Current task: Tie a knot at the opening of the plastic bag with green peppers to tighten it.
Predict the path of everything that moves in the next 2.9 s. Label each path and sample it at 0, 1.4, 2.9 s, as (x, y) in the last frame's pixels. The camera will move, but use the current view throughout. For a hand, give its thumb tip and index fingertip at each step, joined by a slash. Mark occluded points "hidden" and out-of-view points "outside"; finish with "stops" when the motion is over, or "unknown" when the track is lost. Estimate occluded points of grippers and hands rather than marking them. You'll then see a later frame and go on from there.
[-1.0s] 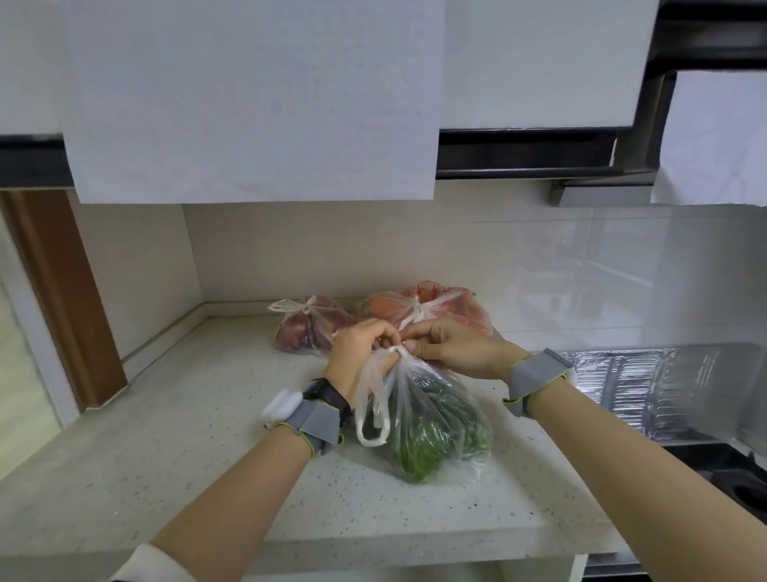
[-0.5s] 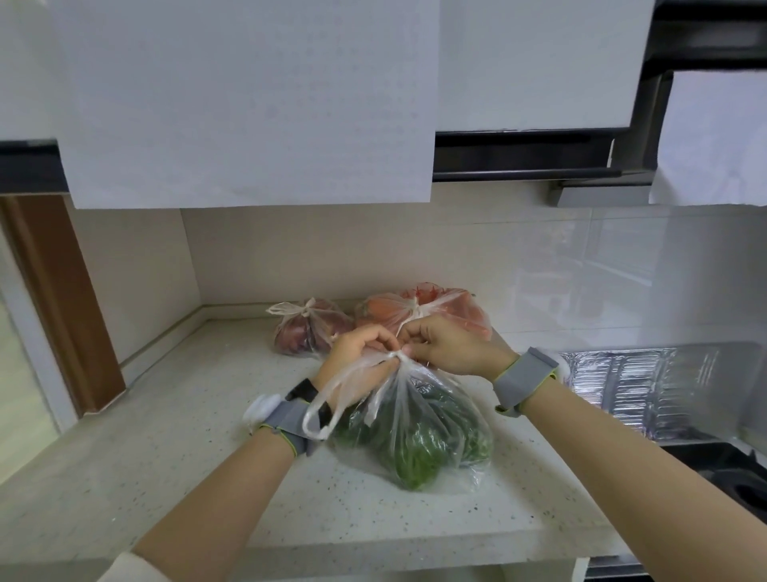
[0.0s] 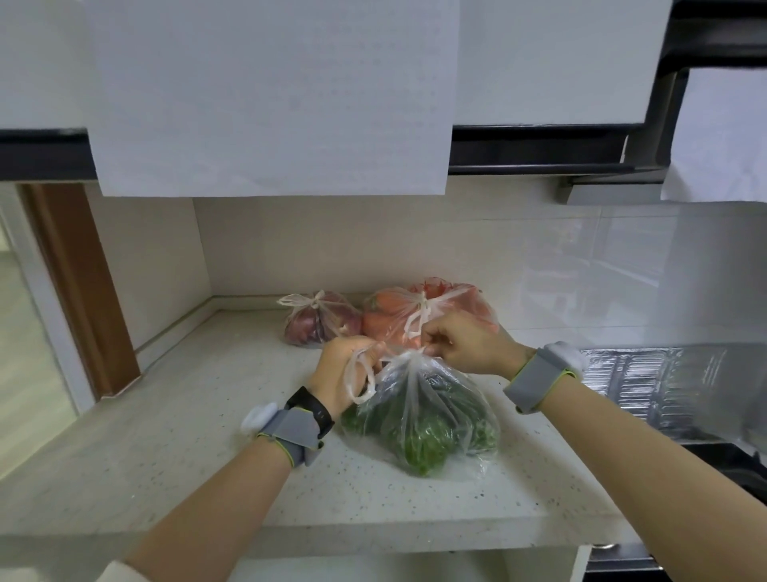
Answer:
clear plastic bag of green peppers: (421, 414) (416, 413) (366, 363)
left hand: (382, 342)/(377, 373) (362, 324)/(360, 350) (375, 362)/(348, 343)
right hand: (428, 345)/(439, 350) (434, 341)/(417, 337) (393, 338)/(397, 339)

